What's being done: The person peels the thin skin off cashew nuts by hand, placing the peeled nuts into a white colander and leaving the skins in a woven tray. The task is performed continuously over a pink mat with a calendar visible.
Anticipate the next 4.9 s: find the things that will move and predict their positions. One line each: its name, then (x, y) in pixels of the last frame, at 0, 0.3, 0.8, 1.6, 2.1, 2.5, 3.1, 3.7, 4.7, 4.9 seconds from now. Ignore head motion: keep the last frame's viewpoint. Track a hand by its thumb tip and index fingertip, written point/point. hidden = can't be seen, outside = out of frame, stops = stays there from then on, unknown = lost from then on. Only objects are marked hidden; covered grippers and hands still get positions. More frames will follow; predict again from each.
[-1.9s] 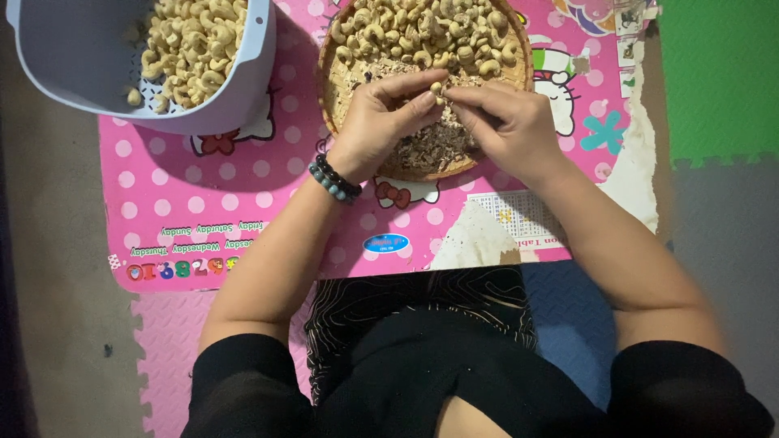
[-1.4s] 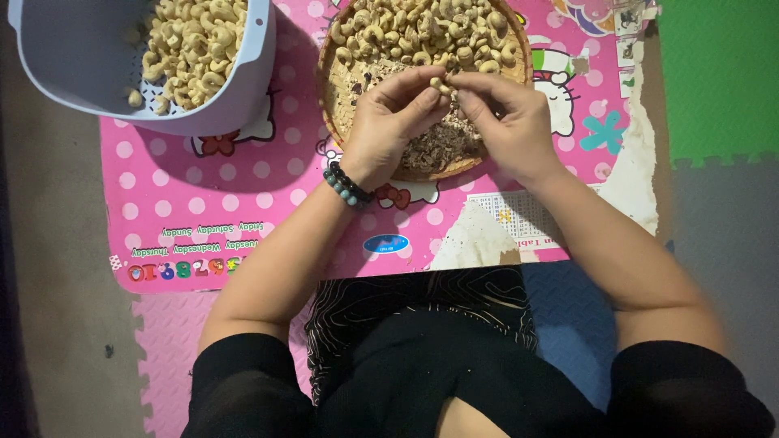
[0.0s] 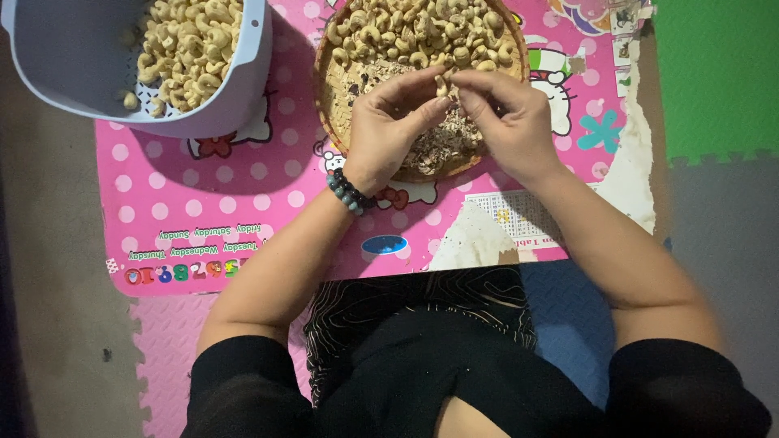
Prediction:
cashew nut: (442, 86) (441, 87) (445, 91) (445, 89) (445, 82) (427, 74) hidden hidden hidden hidden
left hand: (448, 105)/(443, 70) (446, 106)/(441, 69) (448, 112)/(443, 81) (445, 106)/(444, 83) (439, 98)/(447, 68) (404, 79)/(422, 57) (318, 39)/(334, 40) (412, 87)/(412, 89) (448, 98)/(442, 79) (448, 101)/(443, 82)
right hand: (461, 93)/(452, 78) (458, 100)/(454, 80) (455, 104)/(454, 87) (461, 101)/(453, 88) (471, 87)/(468, 67) (476, 84)/(474, 66) (478, 80)/(475, 65) (471, 92)/(464, 74) (455, 100)/(450, 83) (458, 97)/(446, 85)

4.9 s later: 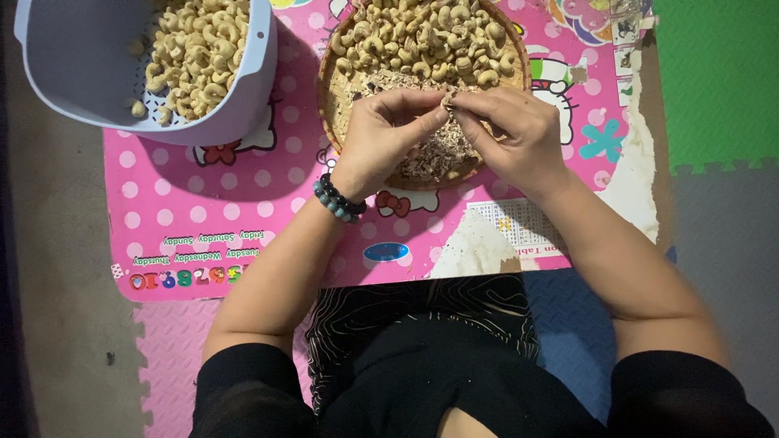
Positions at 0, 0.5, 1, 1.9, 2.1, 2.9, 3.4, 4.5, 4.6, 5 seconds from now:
left hand: (449, 111)/(443, 93) (450, 113)/(446, 95) (450, 109)/(447, 94) (452, 113)/(447, 92) (451, 113)/(445, 93) (451, 119)/(445, 101) (445, 114)/(447, 95) (440, 103)/(447, 100) (438, 100)/(446, 98) (231, 31)/(224, 8)
right hand: (458, 107)/(446, 95) (466, 104)/(453, 93) (460, 107)/(448, 96) (459, 109)/(445, 96) (459, 110)/(445, 97) (459, 114)/(445, 100) (466, 107)/(461, 90) (471, 98)/(465, 85) (470, 98)/(462, 84) (475, 105)/(472, 89)

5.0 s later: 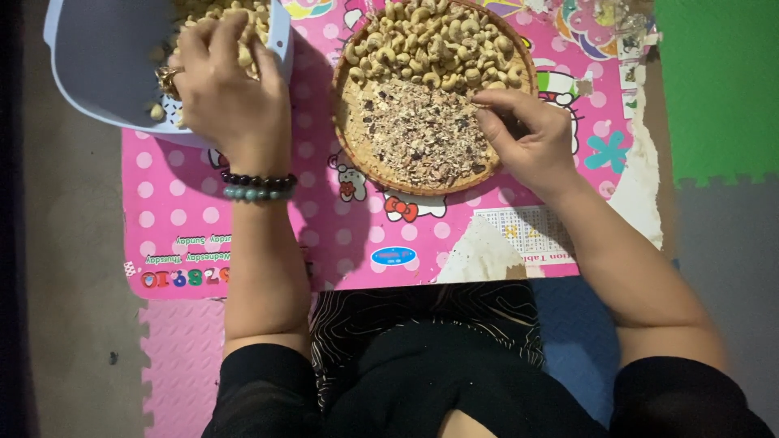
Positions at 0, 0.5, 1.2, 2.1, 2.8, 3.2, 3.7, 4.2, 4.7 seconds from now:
cashew nut: hidden hidden (436, 93) (441, 112) (439, 107) (451, 112) stops
left hand: (247, 40)/(242, 18) (358, 81)/(360, 76) (430, 99)/(440, 83) (431, 119)/(456, 90) (432, 101)/(459, 93) (439, 103)/(463, 98) (439, 112)/(455, 103) (445, 107)/(465, 110) (444, 117)/(457, 106)
right hand: (481, 114)/(478, 99) (479, 117)/(475, 103) (474, 120)/(469, 101) (472, 119)/(468, 106) (478, 116)/(473, 100) (469, 118)/(463, 104) (468, 121)/(457, 107) (479, 117)/(463, 105) (473, 119)/(463, 104)

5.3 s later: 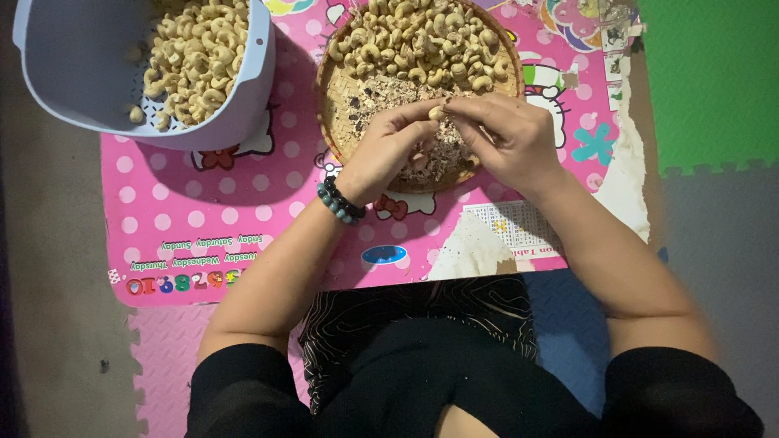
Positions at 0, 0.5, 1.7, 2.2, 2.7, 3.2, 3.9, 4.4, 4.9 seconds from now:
left hand: (433, 127)/(445, 102) (436, 125)/(448, 105) (432, 135)/(448, 111) (432, 134)/(450, 108) (433, 130)/(451, 110) (246, 42)/(251, 16) (347, 72)/(375, 44) (427, 102)/(433, 82) (433, 111)/(441, 91)
right hand: (459, 114)/(443, 99) (457, 120)/(439, 101) (458, 119)/(441, 103) (455, 120)/(439, 107) (460, 116)/(444, 103) (473, 105)/(468, 91) (465, 107)/(458, 95) (457, 110)/(449, 93) (454, 120)/(443, 105)

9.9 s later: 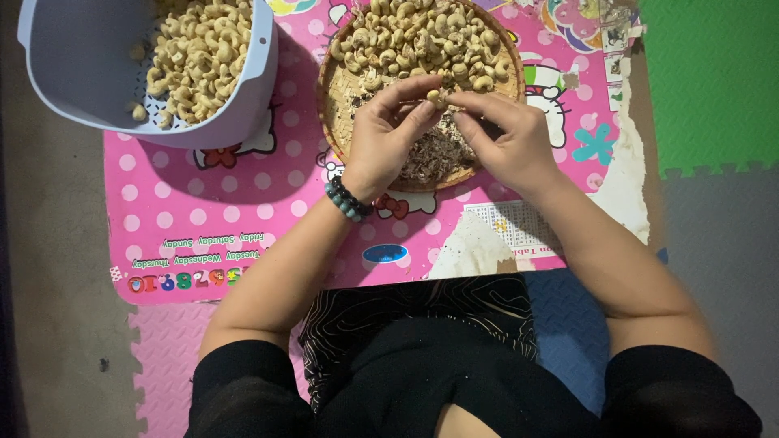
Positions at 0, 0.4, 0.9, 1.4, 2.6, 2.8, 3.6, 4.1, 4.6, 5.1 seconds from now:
cashew nut: (436, 97) (442, 99) (398, 54) hidden hidden hidden hidden hidden hidden hidden
left hand: (435, 109)/(438, 80) (431, 109)/(438, 95) (386, 59)/(393, 62) (305, 30)/(313, 27) (389, 80)/(401, 96) (373, 81)/(337, 68) (230, 8)/outside (418, 120)/(440, 90) (403, 84)/(395, 97) (425, 105)/(430, 83)
right hand: (455, 119)/(449, 97) (469, 102)/(462, 76) (475, 100)/(474, 72) (475, 98)/(472, 72) (475, 95)/(469, 75) (472, 96)/(469, 76) (476, 96)/(471, 74) (474, 100)/(467, 83) (458, 112)/(450, 97) (458, 114)/(450, 98)

